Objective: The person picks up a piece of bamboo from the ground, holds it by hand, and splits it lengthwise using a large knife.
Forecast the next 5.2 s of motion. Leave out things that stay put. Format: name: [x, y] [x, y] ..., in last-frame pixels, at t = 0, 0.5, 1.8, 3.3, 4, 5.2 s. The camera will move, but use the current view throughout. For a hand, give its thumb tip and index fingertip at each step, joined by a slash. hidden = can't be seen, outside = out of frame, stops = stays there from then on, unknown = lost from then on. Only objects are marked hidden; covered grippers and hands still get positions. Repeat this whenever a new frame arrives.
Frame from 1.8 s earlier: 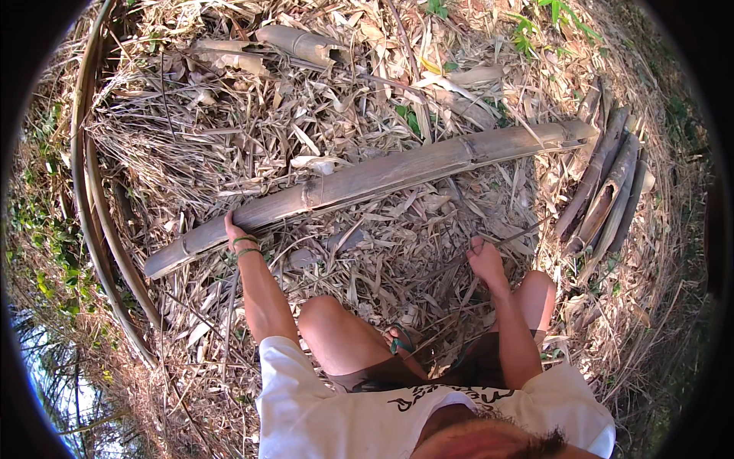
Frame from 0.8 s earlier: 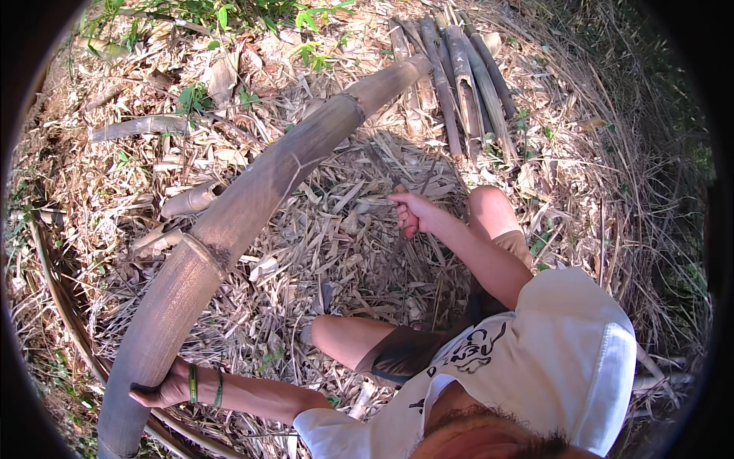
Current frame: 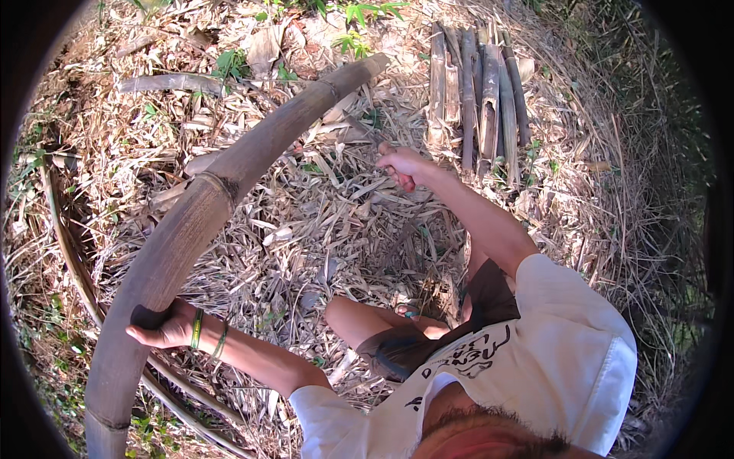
long thick bamboo pole: [255, 153] [59, 196] [64, 271] [22, 227] [65, 261] [40, 244]
large knife with wooden handle: [367, 132] [250, 10] hidden [417, 166] [434, 177] [502, 244]
left hand: [126, 332]/[117, 304] [57, 167]/[62, 209] unknown
right hand: [379, 163]/[393, 166] [294, 120]/[335, 122] unknown

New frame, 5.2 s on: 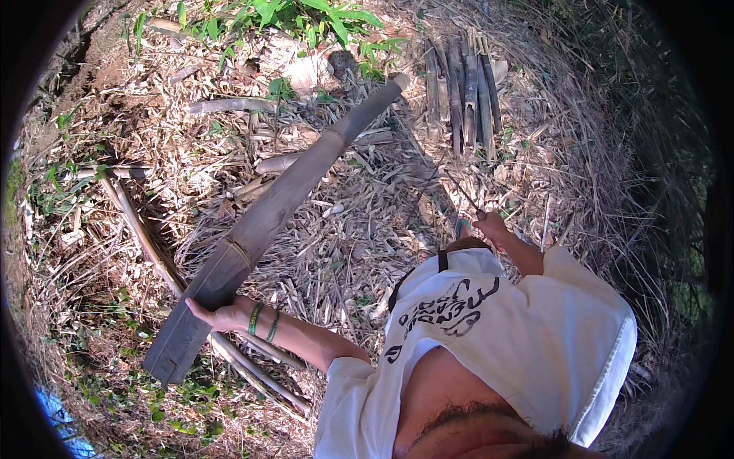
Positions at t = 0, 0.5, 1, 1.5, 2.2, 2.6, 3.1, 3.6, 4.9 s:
long thick bamboo pole: [281, 200] [282, 200] [288, 163] [305, 136] [291, 124] [300, 128] [278, 120] [284, 123] [301, 106]
large knife with wooden handle: [463, 194] [509, 222] [380, 52] [381, 103] outside [380, 99] outside [371, 94] [367, 80]
left hand: [189, 300]/[184, 304] [185, 301]/[183, 310] [180, 299]/[164, 268] [190, 309]/[149, 264] [159, 277]/[133, 247] [175, 294]/[139, 256] [139, 236]/[138, 218] [140, 240]/[136, 219] [145, 223]/[132, 212]
right hand: [473, 224]/[481, 226] [509, 242]/[515, 244] [413, 97]/[433, 104] [401, 133]/[409, 135] outside [394, 141]/[403, 143] [362, 16]/[389, 27] [388, 122]/[396, 122] [397, 100]/[413, 100]

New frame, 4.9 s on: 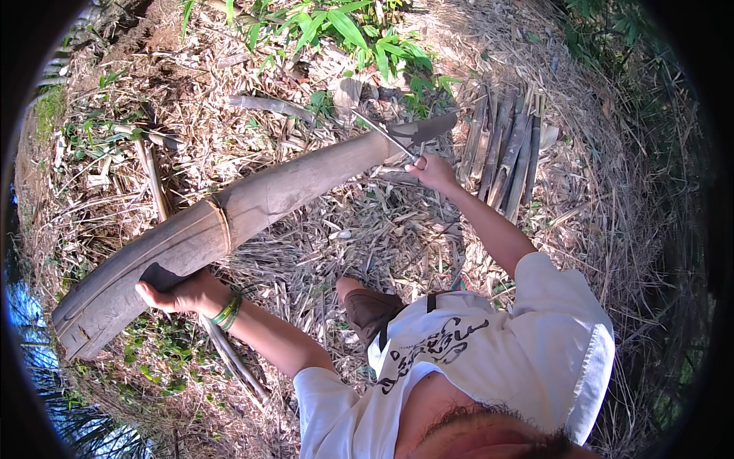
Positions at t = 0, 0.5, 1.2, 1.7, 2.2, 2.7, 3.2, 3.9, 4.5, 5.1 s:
long thick bamboo pole: [282, 188] [279, 184] [282, 189] [285, 187] [289, 162] [291, 164] [290, 158] [290, 162] [287, 159] [281, 141]
large knife with wooden handle: [388, 138] [506, 35] [382, 117] [401, 156] [470, 47] [405, 140] [479, 37] [407, 139] [404, 139] [405, 130]
left hand: [138, 287]/[132, 259] [139, 288]/[124, 246] [146, 273]/[145, 252] [137, 274]/[131, 243] [127, 251]/[122, 220] [131, 260]/[123, 224] [125, 244]/[120, 211] [135, 247]/[130, 215] [124, 234]/[128, 213] [108, 193]/[117, 172]
right hand: [411, 167]/[429, 171] [450, 55]/[455, 76] [401, 157]/[420, 164] [412, 191]/[417, 193] [448, 85]/[466, 103] [411, 188]/[418, 192] [438, 64]/[453, 81] [417, 183]/[424, 178] [399, 176]/[404, 182] [407, 175]/[417, 181]

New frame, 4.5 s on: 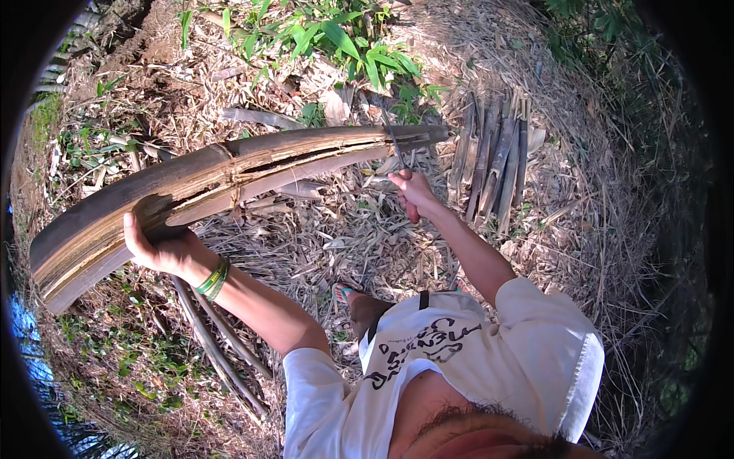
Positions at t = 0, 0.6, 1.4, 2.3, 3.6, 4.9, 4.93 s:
long thick bamboo pole: [287, 155] [281, 138] [282, 138] [283, 176] [299, 140] [291, 138] [295, 135]
large knife with wooden handle: [395, 142] [395, 135] [403, 150] [392, 158] [418, 152] [402, 112] [413, 88]
left hand: [125, 223]/[130, 204] [113, 180]/[122, 162] [110, 200]/[116, 185] [142, 259]/[137, 235] [112, 223]/[106, 184] [130, 168]/[120, 186] [130, 164]/[121, 184]
right hand: [391, 178]/[396, 184] [399, 178]/[409, 183] [397, 192]/[404, 195] [399, 199]/[410, 200] [413, 181]/[419, 193] [414, 153]/[427, 164] [419, 138]/[436, 151]

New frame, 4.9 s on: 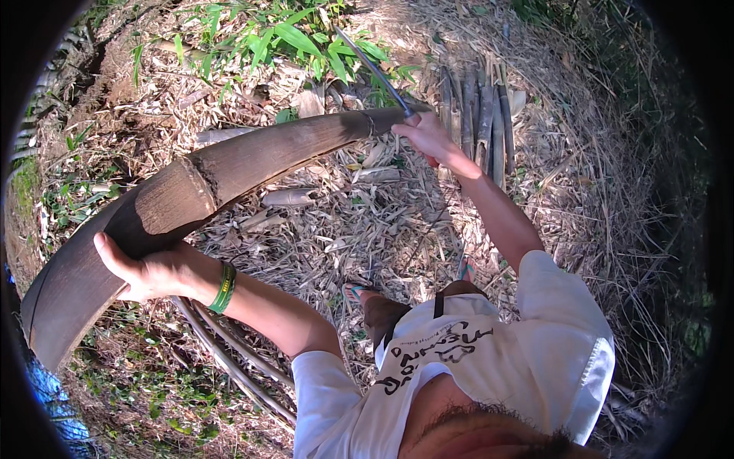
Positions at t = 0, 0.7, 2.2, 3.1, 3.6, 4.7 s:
long thick bamboo pole: [262, 156] [256, 153] [276, 167] [269, 201] [271, 204] [277, 171]
large knife with wooden handle: [380, 76] [381, 134] [398, 140] [375, 158] outside [391, 126]
left hand: [99, 232]/[99, 250] [99, 230]/[98, 233] [119, 295]/[111, 262] [154, 324]/[140, 295] [160, 330]/[143, 303] [127, 289]/[114, 256]
right hand: [397, 127]/[417, 137] [394, 174]/[407, 179] [409, 179]/[412, 179] [387, 197]/[395, 201] [407, 35]/[413, 49] [401, 169]/[403, 169]

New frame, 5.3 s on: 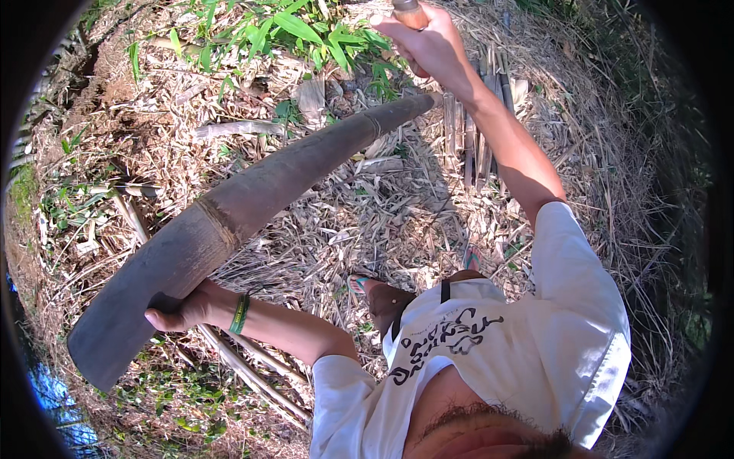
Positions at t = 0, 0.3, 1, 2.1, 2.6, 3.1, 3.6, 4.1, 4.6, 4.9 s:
long thick bamboo pole: [278, 181] [284, 171] [277, 162] [285, 192] [272, 201] [275, 190] [279, 189] [296, 139] [304, 173] [296, 169]
large knife with wooden handle: [407, 10] [394, 125] [572, 20] [392, 132] [371, 114] [386, 129] [392, 123] [593, 91] [409, 114] [492, 18]
left hand: [146, 312]/[128, 280] [144, 311]/[124, 279] [140, 306]/[112, 252] [151, 323]/[128, 286] [158, 300]/[157, 283] [154, 298]/[150, 280] [158, 297]/[148, 269] [128, 299]/[89, 245] [130, 324]/[118, 290] [118, 316]/[107, 281]
right hand: [390, 34]/[412, 48] [412, 157]/[418, 160] [470, 15]/[482, 35] [414, 172]/[416, 171] [404, 147]/[423, 146] [410, 138]/[421, 144] [407, 159]/[420, 159] [473, 93]/[479, 107] [427, 156]/[446, 162] outside/[512, 6]

